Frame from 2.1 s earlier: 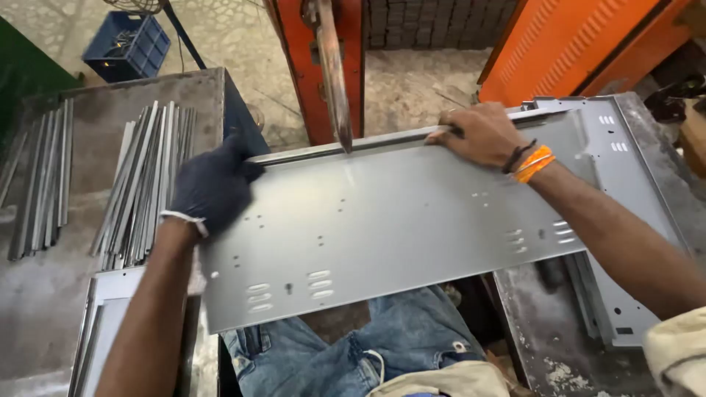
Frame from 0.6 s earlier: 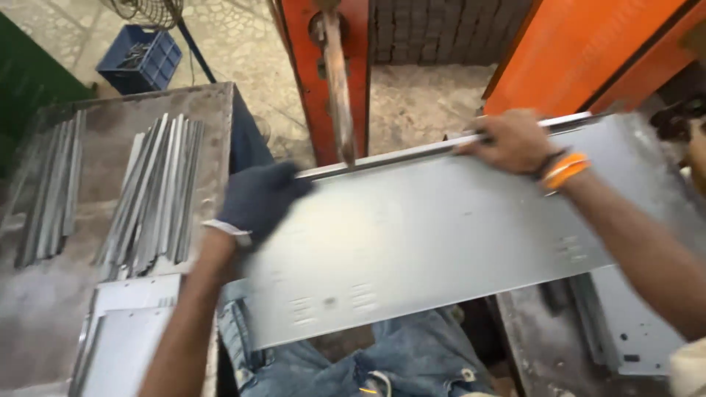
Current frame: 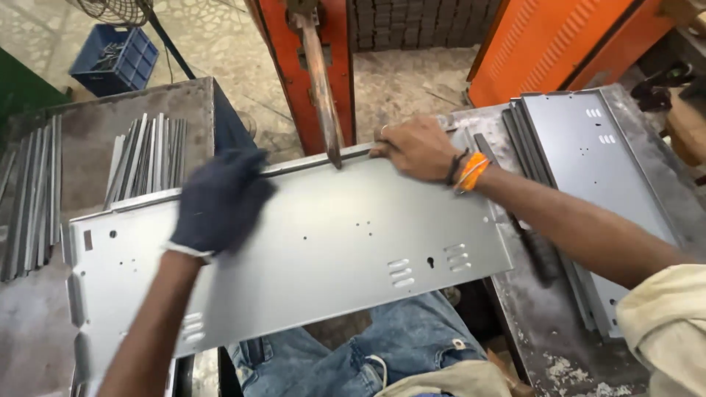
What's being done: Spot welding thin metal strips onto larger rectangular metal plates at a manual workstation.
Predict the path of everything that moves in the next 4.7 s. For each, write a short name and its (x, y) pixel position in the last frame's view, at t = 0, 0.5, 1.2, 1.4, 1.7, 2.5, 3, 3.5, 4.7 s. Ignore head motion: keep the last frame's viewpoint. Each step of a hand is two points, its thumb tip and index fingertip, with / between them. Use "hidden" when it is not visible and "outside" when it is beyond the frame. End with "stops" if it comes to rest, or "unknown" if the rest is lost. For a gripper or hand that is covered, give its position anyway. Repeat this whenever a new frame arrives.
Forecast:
grey vented metal plate: (292, 259) (299, 261) (225, 282) (245, 287) (304, 303) (310, 323) outside outside hidden
grey vented metal plate: (601, 187) (601, 187) (601, 187) (601, 187) (601, 187) (601, 187) (601, 187) (601, 187) (620, 214)
long metal guide bar: (281, 168) (311, 173) (246, 194) (252, 195) (299, 229) (335, 246) (426, 213) (333, 265) (515, 205)
thin metal strip: (287, 173) (317, 178) (251, 198) (257, 201) (302, 233) (299, 260) (141, 369) outside hidden
left hand: (270, 185)/(263, 155) (325, 181)/(311, 178) (251, 205)/(237, 203) (264, 206)/(246, 213) (308, 239)/(289, 240) (329, 265)/(312, 249) (146, 344)/(149, 342) (184, 319)/(179, 297) (563, 257)/(548, 238)
right hand: (375, 151)/(394, 150) (381, 159)/(390, 157) (388, 166)/(381, 166) (391, 160)/(391, 161) (416, 180)/(411, 171) (362, 249)/(365, 227) (473, 224)/(480, 216) (382, 265)/(389, 258) (537, 230)/(542, 229)

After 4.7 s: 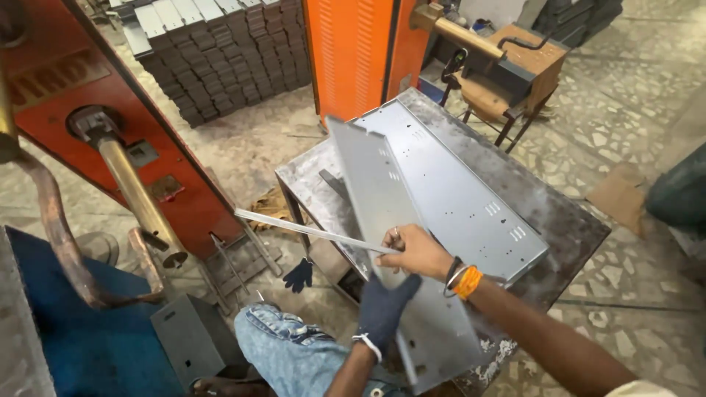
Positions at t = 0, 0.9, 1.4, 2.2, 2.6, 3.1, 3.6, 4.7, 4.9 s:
grey vented metal plate: (399, 248) (155, 371) (114, 361) (158, 326) (134, 297) (135, 304) (145, 321) (148, 343) (123, 353)
long metal guide bar: (359, 244) (254, 259) (260, 211) (180, 219) (195, 209) (192, 209) (161, 221) (124, 240) (107, 246)
thin metal strip: hidden hidden hidden hidden hidden hidden hidden (101, 324) (99, 262)
left hand: (409, 278)/(396, 262) outside outside outside outside outside outside outside outside
right hand: (384, 259)/(390, 253) (304, 298)/(309, 270) (259, 215)/(261, 212) (190, 220)/(225, 213) (211, 212)/(219, 200) (209, 212)/(216, 201) (172, 219)/(177, 206) (141, 226)/(143, 218) (140, 224)/(147, 217)

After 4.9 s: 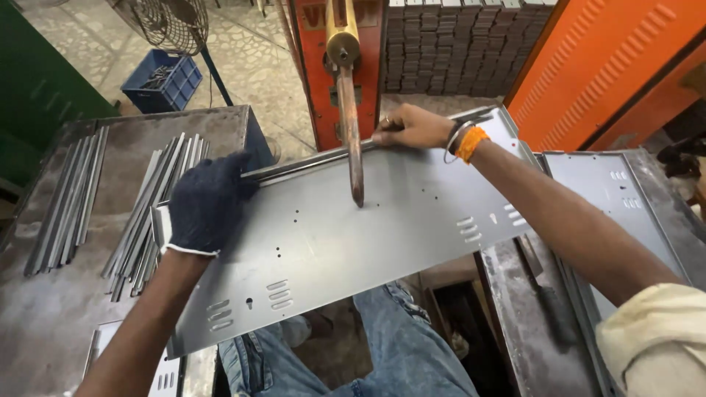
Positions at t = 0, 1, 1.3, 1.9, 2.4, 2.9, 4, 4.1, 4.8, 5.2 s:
grey vented metal plate: (353, 226) (341, 224) (342, 225) (353, 224) (377, 267) (402, 258) (500, 247) (501, 250) (355, 286) (312, 297)
long metal guide bar: (359, 146) (342, 154) (343, 154) (348, 154) (374, 186) (400, 180) (495, 168) (495, 172) (356, 197) (314, 204)
thin metal strip: (347, 154) (332, 161) (333, 162) (345, 160) (372, 194) (400, 187) (494, 177) (494, 180) (359, 206) (322, 211)
left hand: (253, 184)/(250, 168) (201, 186)/(203, 174) (191, 178)/(199, 162) (216, 185)/(219, 182) (228, 228)/(229, 221) (259, 213)/(261, 202) (324, 167)/(335, 143) (324, 172)/(335, 147) (220, 227)/(207, 213) (320, 220)/(310, 202)
right hand: (377, 141)/(377, 139) (374, 152)/(373, 144) (381, 151)/(379, 142) (396, 152)/(415, 147) (417, 187)/(432, 181) (430, 187)/(459, 178) (524, 173)/(557, 175) (524, 176)/(559, 178) (444, 190)/(461, 190) (395, 195)/(413, 196)

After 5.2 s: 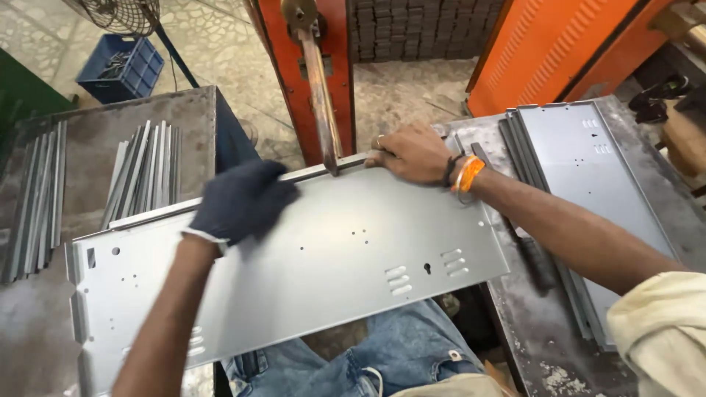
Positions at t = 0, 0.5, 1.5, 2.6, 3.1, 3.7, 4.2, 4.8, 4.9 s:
grey vented metal plate: (292, 265) (278, 270) (217, 306) (274, 328) outside (146, 355) stops
long metal guide bar: (289, 176) (298, 176) (228, 219) (331, 234) (317, 241) (325, 274) (554, 240) (591, 239) (594, 238)
thin metal strip: (296, 181) (283, 180) (219, 228) (252, 276) outside (76, 377) stops
left hand: (296, 191)/(285, 174) (317, 184)/(293, 191) (250, 229)/(222, 237) (282, 269)/(270, 262) outside (254, 260)/(274, 257) (446, 235)/(450, 229) (533, 253)/(533, 258) (543, 263)/(544, 266)
right hand: (371, 161)/(390, 160) (371, 165)/(392, 160) (372, 169)/(391, 164) (370, 225)/(372, 216) (384, 250)/(386, 245) (357, 285)/(369, 280) (549, 241)/(554, 233) (565, 238)/(580, 237) (563, 236)/(581, 234)

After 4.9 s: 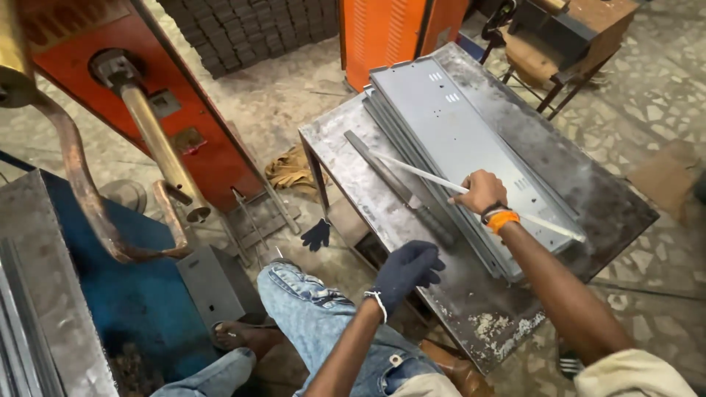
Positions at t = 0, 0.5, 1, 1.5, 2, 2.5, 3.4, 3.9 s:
grey vented metal plate: (463, 154) (444, 200) (302, 237) (178, 313) (174, 284) (168, 290) (183, 286) (190, 271)
long metal guide bar: (474, 195) (422, 202) (378, 147) (319, 184) (184, 203) (130, 206) (150, 207) (175, 181)
left hand: (428, 251)/(434, 250) (442, 251)/(423, 231) (282, 312)/(270, 277) outside/(106, 366) (11, 389)/outside outside outside outside
right hand: (450, 203)/(464, 195) (420, 213)/(420, 212) (376, 190)/(387, 194) (330, 203)/(333, 196) (197, 206)/(199, 193) (166, 195)/(172, 180) (145, 218)/(164, 192) (200, 170)/(199, 164)

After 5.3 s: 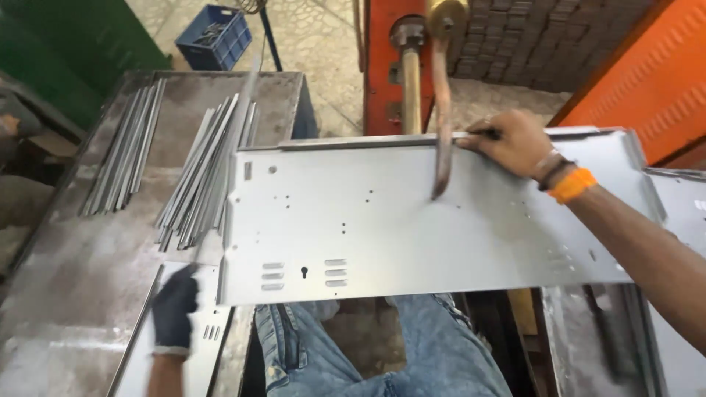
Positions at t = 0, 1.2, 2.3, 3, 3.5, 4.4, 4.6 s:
grey vented metal plate: (430, 215) (432, 225) (433, 220) (431, 224) (431, 242) (475, 286) (488, 287)
long metal guide bar: (441, 138) (436, 146) (434, 145) (440, 146) (433, 159) (483, 195) (509, 198)
thin metal strip: (234, 154) (424, 156) (424, 153) (429, 153) (433, 166) (482, 203) (502, 205)
left hand: (188, 279)/(195, 267) (263, 156)/(265, 156) (264, 150)/(267, 119) (285, 162)/(291, 150) (280, 177)/(282, 171) (334, 207)/(329, 194) (351, 207)/(352, 195)
right hand: (467, 139)/(467, 131) (462, 153)/(461, 143) (458, 148)/(465, 141) (462, 147)/(469, 139) (477, 162)/(487, 157) (508, 199)/(549, 199) (536, 207)/(556, 195)

